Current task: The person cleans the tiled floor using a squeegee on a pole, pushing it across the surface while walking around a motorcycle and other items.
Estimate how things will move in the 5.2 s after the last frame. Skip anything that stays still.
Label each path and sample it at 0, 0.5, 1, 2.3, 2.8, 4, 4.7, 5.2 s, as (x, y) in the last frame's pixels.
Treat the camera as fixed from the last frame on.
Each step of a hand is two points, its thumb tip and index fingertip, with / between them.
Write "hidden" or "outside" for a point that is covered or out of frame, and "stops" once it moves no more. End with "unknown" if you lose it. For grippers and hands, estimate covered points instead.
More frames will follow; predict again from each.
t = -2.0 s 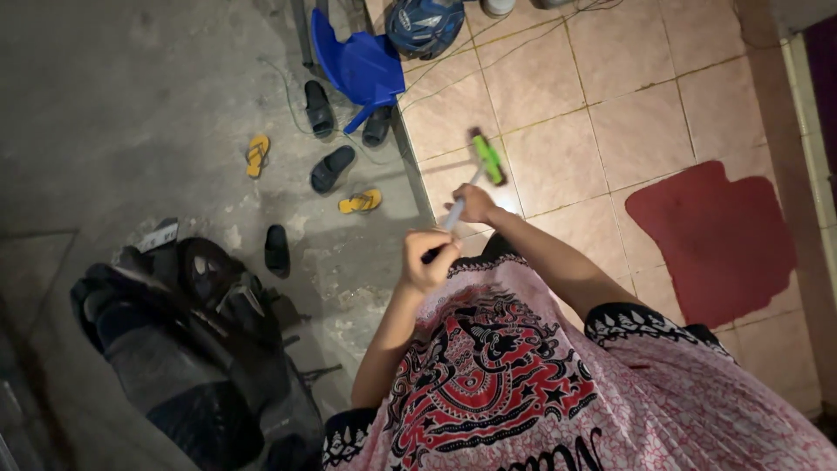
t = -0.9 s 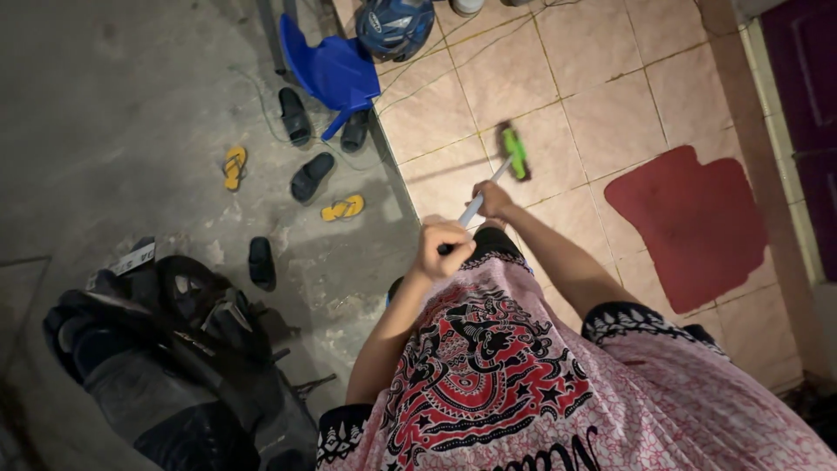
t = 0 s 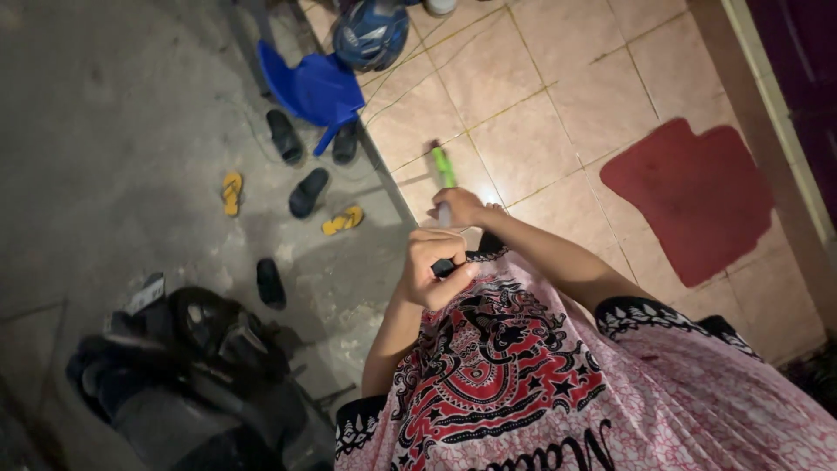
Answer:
green-headed broom with gray pole: (445, 209) (548, 160) (596, 133) (506, 171) (460, 208) (577, 156) (477, 211) (549, 221)
left hand: (470, 265)/(448, 273) (536, 177)/(531, 192) (589, 148)/(587, 161) (554, 192)/(548, 203) (494, 263)/(479, 267) (608, 178)/(597, 188) (553, 233)/(538, 244) (643, 339)/(610, 326)
right hand: (431, 214)/(440, 211) (533, 179)/(543, 152) (563, 168)/(570, 135) (483, 185)/(482, 178) (446, 216)/(444, 211) (548, 175)/(546, 165) (457, 223)/(454, 220) (517, 231)/(515, 224)

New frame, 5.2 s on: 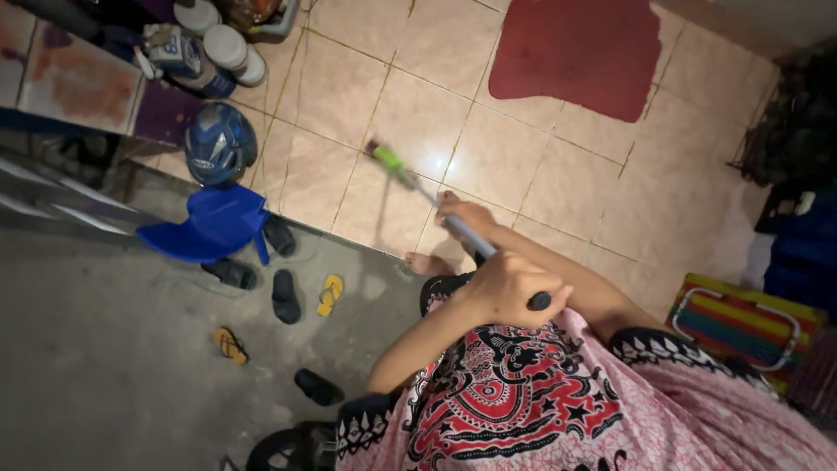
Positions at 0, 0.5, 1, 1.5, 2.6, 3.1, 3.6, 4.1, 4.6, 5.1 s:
green-headed broom with gray pole: (450, 218) (517, 154) (534, 56) outside outside outside outside outside (502, 45) (514, 51)
left hand: (567, 292)/(537, 298) (583, 187)/(555, 207) (655, 10)/(646, 34) outside outside outside outside outside (572, 15)/(557, 41) (580, 69)/(576, 88)
right hand: (447, 227)/(441, 223) (489, 160)/(493, 160) (497, 96)/(488, 83) (506, 17)/(494, 0) outside outside outside outside (477, 85)/(479, 84) (498, 76)/(493, 68)

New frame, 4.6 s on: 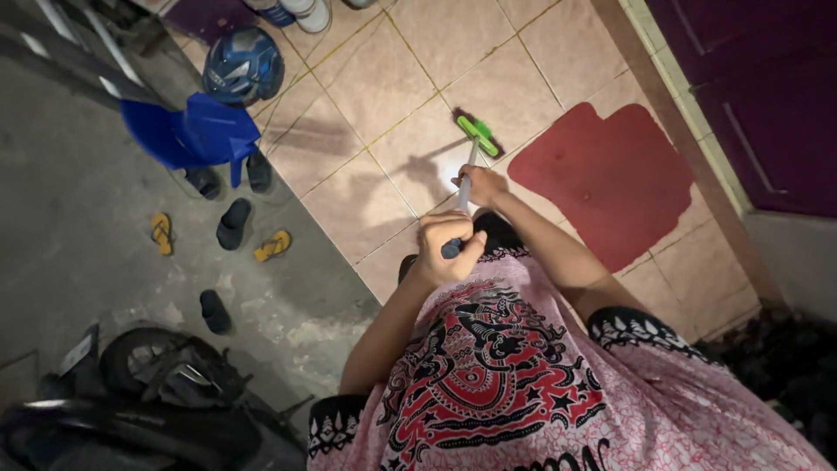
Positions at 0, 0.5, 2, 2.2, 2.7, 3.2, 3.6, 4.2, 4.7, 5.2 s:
green-headed broom with gray pole: (467, 182) (488, 184) (351, 276) (352, 290) (286, 358) (322, 337) (362, 294) (305, 346) (370, 300) (465, 220)
left hand: (481, 233)/(454, 245) (497, 257)/(484, 269) (299, 341)/(307, 351) (305, 354)/(309, 357) (263, 428)/(264, 449) (288, 448)/(275, 457) (336, 367)/(327, 378) (312, 418)/(305, 435) (388, 388)/(368, 401) (471, 286)/(455, 301)
right hand: (453, 183)/(460, 180) (483, 183)/(486, 171) (361, 254)/(376, 247) (364, 273)/(378, 264) (312, 334)/(315, 328) (346, 307)/(353, 302) (375, 272)/(381, 266) (318, 312)/(325, 312) (382, 277)/(385, 273) (466, 217)/(467, 211)

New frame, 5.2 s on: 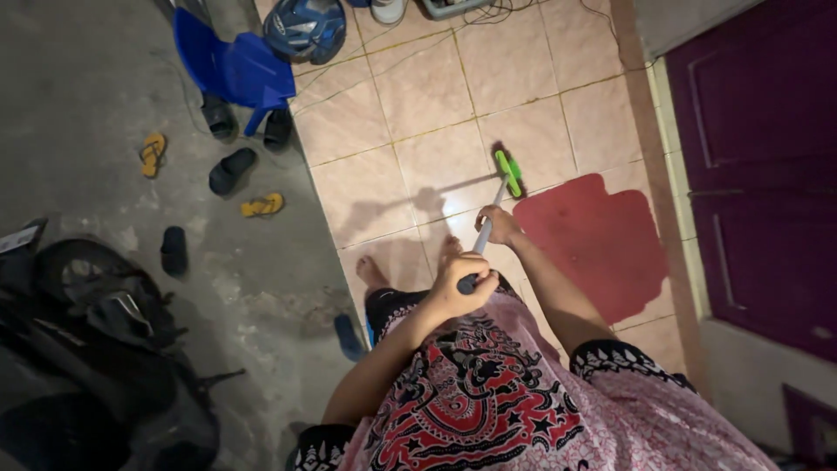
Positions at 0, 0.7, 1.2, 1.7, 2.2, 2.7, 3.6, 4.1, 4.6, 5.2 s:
green-headed broom with gray pole: (488, 224) (496, 217) (376, 265) (346, 279) (420, 239) (350, 272) (415, 256) (366, 264) (338, 279) (456, 221)
left hand: (493, 274)/(474, 284) (507, 254)/(489, 264) (382, 309)/(376, 321) (352, 341)/(324, 355) (403, 286)/(409, 289) (348, 322)/(347, 329) (388, 343)/(359, 339) (339, 311)/(338, 318) (402, 342)/(385, 350) (434, 273)/(415, 290)
right hand: (478, 228)/(480, 224) (483, 223)/(481, 213) (381, 266)/(380, 261) (358, 273)/(363, 268) (431, 240)/(427, 229) (363, 265)/(363, 260) (431, 246)/(432, 236) (375, 252)/(382, 251) (336, 270)/(345, 270) (450, 214)/(462, 215)

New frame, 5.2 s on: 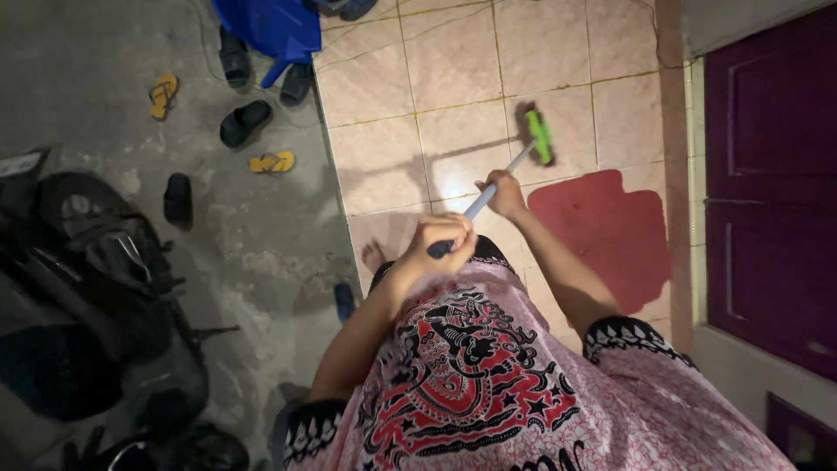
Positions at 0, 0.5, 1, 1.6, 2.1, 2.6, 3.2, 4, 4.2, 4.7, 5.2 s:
green-headed broom with gray pole: (490, 190) (463, 204) (352, 242) (366, 252) (477, 253) (523, 252) (443, 254) (271, 299) (311, 295) (386, 277) (317, 302)
left hand: (472, 234)/(451, 250) (443, 233)/(428, 244) (332, 291)/(314, 306) (352, 371)/(336, 355) (466, 356)/(442, 358) (535, 329)/(518, 334) (414, 289)/(406, 299) (264, 355)/(250, 372) (296, 388)/(272, 391) (357, 328)/(351, 335) (308, 369)/(303, 385)
right hand: (477, 185)/(489, 188) (451, 204)/(467, 206) (357, 239)/(365, 238) (362, 241)/(376, 247) (457, 233)/(466, 236) (489, 251)/(493, 232) (438, 249)/(442, 223) (295, 290)/(293, 288) (323, 287)/(342, 280) (392, 256)/(398, 250) (329, 288)/(323, 279)

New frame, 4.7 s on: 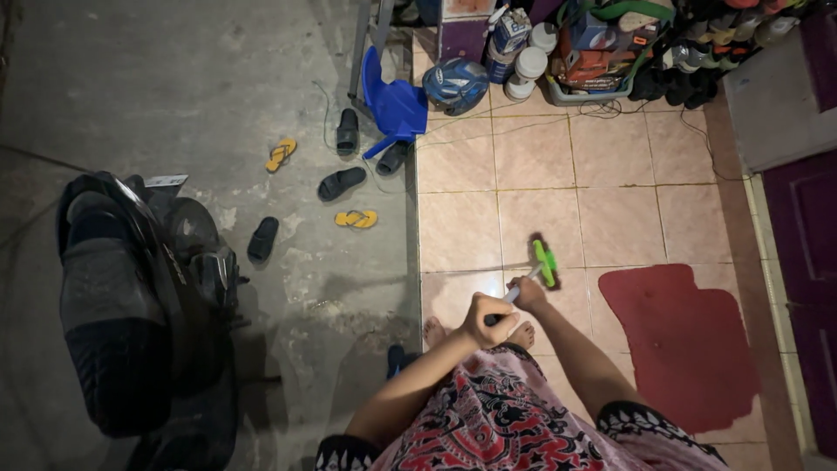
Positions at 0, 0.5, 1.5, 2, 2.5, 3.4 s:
green-headed broom with gray pole: (514, 292) (454, 299) (554, 298) (578, 301) (474, 298) (526, 293)
left hand: (513, 315)/(502, 325) (485, 331)/(473, 351) (623, 384)/(589, 376) (597, 341)/(579, 345) (535, 320)/(521, 324) (499, 305)/(494, 314)
right hand: (501, 287)/(505, 283) (440, 306)/(435, 298) (523, 303)/(514, 293) (556, 306)/(551, 298) (450, 302)/(445, 295) (510, 293)/(518, 286)

